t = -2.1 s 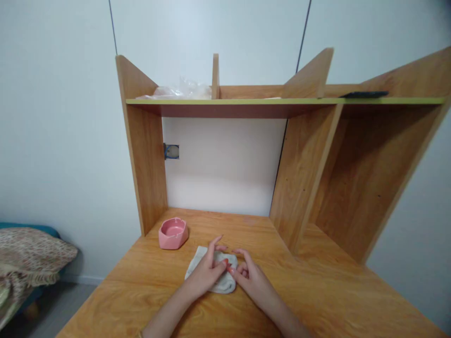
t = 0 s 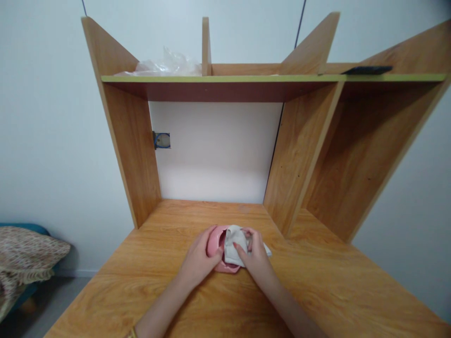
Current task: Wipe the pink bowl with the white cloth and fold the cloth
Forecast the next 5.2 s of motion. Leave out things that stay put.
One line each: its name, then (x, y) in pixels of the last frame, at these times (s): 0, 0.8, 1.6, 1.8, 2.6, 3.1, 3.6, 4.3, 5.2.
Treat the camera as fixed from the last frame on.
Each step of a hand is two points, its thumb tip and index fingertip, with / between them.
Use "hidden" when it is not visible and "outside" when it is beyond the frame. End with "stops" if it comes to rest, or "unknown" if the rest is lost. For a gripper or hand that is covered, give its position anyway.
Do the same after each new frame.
pink faceted bowl: (223, 248) (228, 241) (228, 245) (234, 239) (229, 254) (232, 241) (229, 257) (228, 249) (227, 246)
white cloth: (240, 246) hidden (244, 258) (246, 257) (245, 261) (246, 258) (245, 266) stops
left hand: (219, 250)/(217, 228) (235, 260)/(222, 231) (231, 260)/(218, 226) (237, 267)/(219, 227) (230, 266)/(223, 234) (236, 267)/(224, 231) (231, 272)/(225, 234) (230, 266)/(221, 232) (226, 264)/(219, 223)

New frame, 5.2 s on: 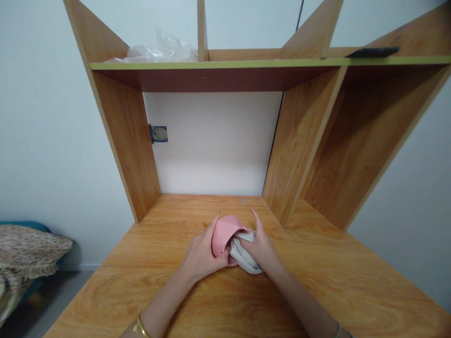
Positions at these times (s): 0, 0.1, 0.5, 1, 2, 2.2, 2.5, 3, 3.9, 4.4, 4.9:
pink faceted bowl: (228, 237) (227, 246) (233, 229) (219, 228) (225, 228) (233, 229) (255, 222) (256, 222) (262, 221) stops
white cloth: (245, 253) (245, 255) (245, 252) (240, 253) (219, 279) (219, 279) (219, 279) (219, 279) (220, 272) (224, 244) (218, 246)
left hand: (227, 253)/(219, 215) (224, 258)/(222, 218) (233, 253)/(217, 213) (213, 228)/(204, 219) (219, 232)/(209, 217) (228, 241)/(216, 218) (215, 233)/(217, 233) (208, 239)/(207, 244) (214, 246)/(210, 252) (199, 238)/(197, 242) (182, 237)/(175, 236)
right hand: (240, 237)/(251, 210) (241, 240)/(247, 211) (245, 235)/(250, 213) (237, 238)/(248, 212) (238, 233)/(238, 217) (247, 232)/(243, 220) (266, 227)/(264, 216) unknown

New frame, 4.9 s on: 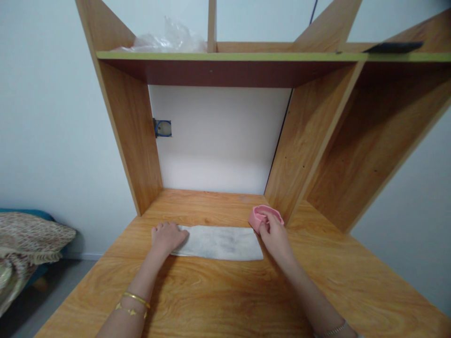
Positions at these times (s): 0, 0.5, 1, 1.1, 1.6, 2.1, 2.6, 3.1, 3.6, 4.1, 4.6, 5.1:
white cloth: (218, 242) (216, 242) (215, 235) (217, 237) (216, 237) (219, 237) (235, 241) (225, 240) (214, 242) (219, 243) (216, 243) (268, 256)
left hand: (183, 231)/(176, 230) (179, 223)/(172, 230) (176, 218)/(172, 225) (177, 221)/(173, 227) (178, 222)/(173, 225) (207, 236)/(213, 233) (203, 230)/(207, 226) (188, 222)/(190, 227) (192, 223)/(191, 230) (204, 227)/(198, 235) (199, 235)/(194, 238) (202, 232)/(198, 236)
right hand: (261, 222)/(255, 214) (257, 244)/(257, 237) (258, 227)/(253, 225) (257, 231)/(253, 229) (253, 241)/(259, 248) (254, 238)/(256, 238) (277, 227)/(275, 220) (211, 240)/(204, 235) (209, 239)/(210, 239) (239, 235)/(243, 250) (235, 243)/(243, 253) (288, 259)/(300, 270)

